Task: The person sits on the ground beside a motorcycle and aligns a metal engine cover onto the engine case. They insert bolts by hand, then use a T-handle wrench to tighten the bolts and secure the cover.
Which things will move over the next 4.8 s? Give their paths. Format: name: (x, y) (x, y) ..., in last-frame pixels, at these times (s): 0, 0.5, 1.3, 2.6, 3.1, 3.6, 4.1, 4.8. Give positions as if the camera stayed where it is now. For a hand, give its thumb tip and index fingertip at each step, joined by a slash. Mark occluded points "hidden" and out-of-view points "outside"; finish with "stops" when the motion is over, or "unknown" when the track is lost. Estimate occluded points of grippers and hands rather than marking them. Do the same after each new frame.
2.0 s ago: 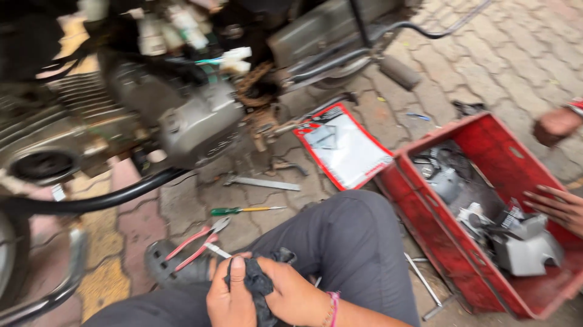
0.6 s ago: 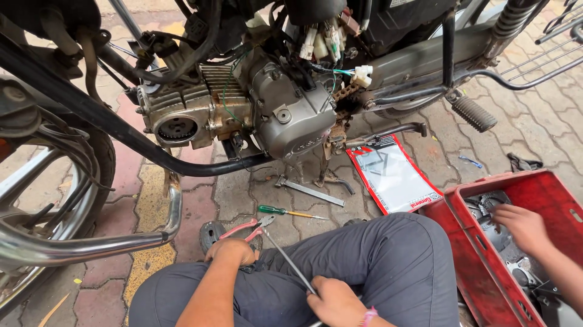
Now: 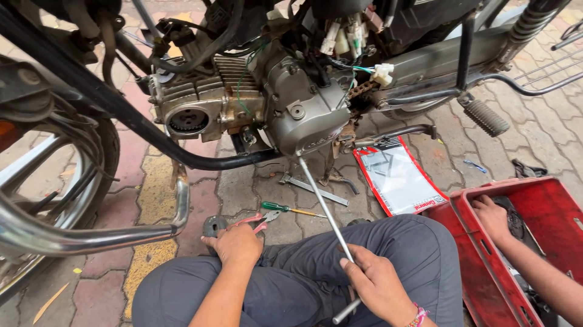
steel T-handle socket wrench: (332, 223) (331, 224) (338, 229) (324, 230) (327, 230) (329, 234) (318, 235) (325, 228)
dark cloth rag: (239, 257) (227, 252) stops
left hand: (257, 247)/(243, 240) (287, 237)/(272, 219) (291, 240)/(277, 233) (332, 221)/(332, 228) (333, 212)/(334, 221) (329, 206)/(329, 216) (321, 203)/(321, 212) (346, 253)/(350, 260)
right hand: (344, 262)/(339, 248) (343, 260)/(343, 237) (374, 236)/(345, 247) (367, 295)/(363, 275) (345, 319)/(337, 298) (376, 294)/(373, 269) (342, 309)/(340, 284) (350, 321)/(336, 296)

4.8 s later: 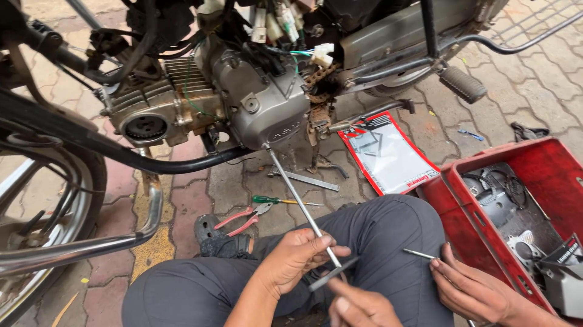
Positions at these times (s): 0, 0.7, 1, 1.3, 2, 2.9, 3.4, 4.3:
steel T-handle socket wrench: (308, 216) (303, 220) (309, 220) (310, 224) (341, 210) (488, 257) (427, 274) (397, 270)
long steel bolt: (421, 254) (421, 254) (421, 254) (421, 254) (421, 254) (422, 258) (320, 198) (308, 200)
left hand: (328, 239)/(334, 245) (320, 230)/(321, 239) (323, 226)/(326, 235) (302, 196)/(310, 199) (328, 172)/(331, 178) (420, 258)/(418, 241) (313, 201)/(314, 197) (307, 193)/(309, 185)
right hand: (339, 306)/(327, 282) (340, 289)/(334, 261) (331, 290)/(341, 252) (333, 291)/(341, 271) (360, 252)/(349, 251) (540, 316)/(503, 299) (493, 316)/(471, 311) (461, 305)/(436, 304)

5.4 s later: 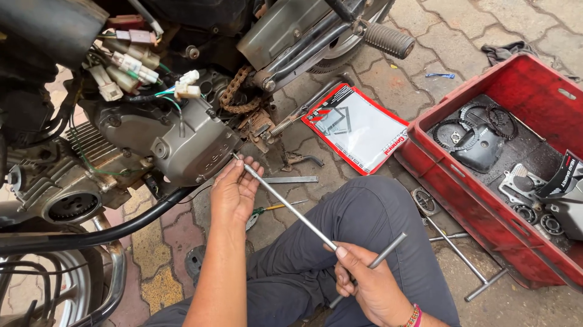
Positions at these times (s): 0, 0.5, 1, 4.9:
steel T-handle socket wrench: (305, 221) (300, 209) (291, 209) (296, 219)
left hand: (240, 161)/(243, 157) (253, 173)/(267, 172) (298, 210)/(312, 218) (292, 219)/(303, 227)
right hand: (341, 251)/(324, 251) (321, 228)/(309, 231) (336, 243)/(315, 256) (378, 258)/(368, 241)

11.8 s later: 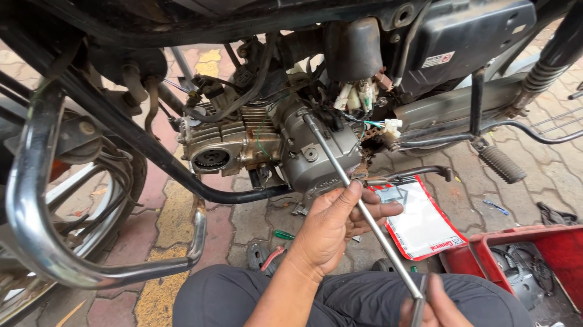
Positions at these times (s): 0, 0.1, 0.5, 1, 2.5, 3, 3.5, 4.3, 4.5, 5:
steel T-handle socket wrench: (364, 209) (365, 211) (366, 213) (356, 213) (349, 196) (359, 213) (339, 265) (347, 251) (346, 251) (339, 248)
left hand: (353, 181)/(374, 199) (354, 181)/(373, 199) (353, 183)/(376, 197) (347, 182)/(367, 198) (439, 299)/(422, 303) (421, 321)/(406, 282) (306, 210)/(308, 200) (316, 198)/(319, 193) (314, 197)/(318, 194) (313, 203)/(318, 194)

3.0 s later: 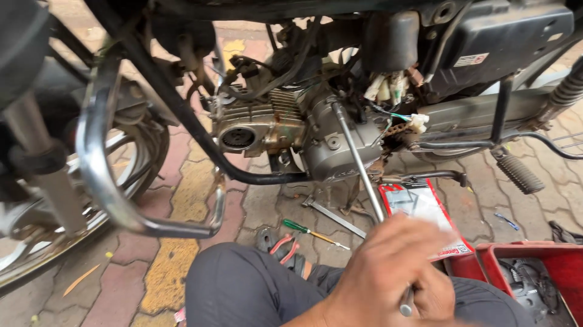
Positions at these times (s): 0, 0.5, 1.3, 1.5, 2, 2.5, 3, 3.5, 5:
steel T-handle socket wrench: (373, 200) (345, 254) (353, 244) (352, 243) (346, 239) (346, 245) (344, 256) (339, 258) (423, 237)
left hand: (436, 298)/(422, 262) (316, 199)/(319, 190) (327, 188)/(330, 184) (325, 187)/(329, 184) (324, 192)/(328, 185) (353, 280)/(364, 289) (364, 308)/(366, 316) (362, 321)/outside (404, 192)/(408, 196)

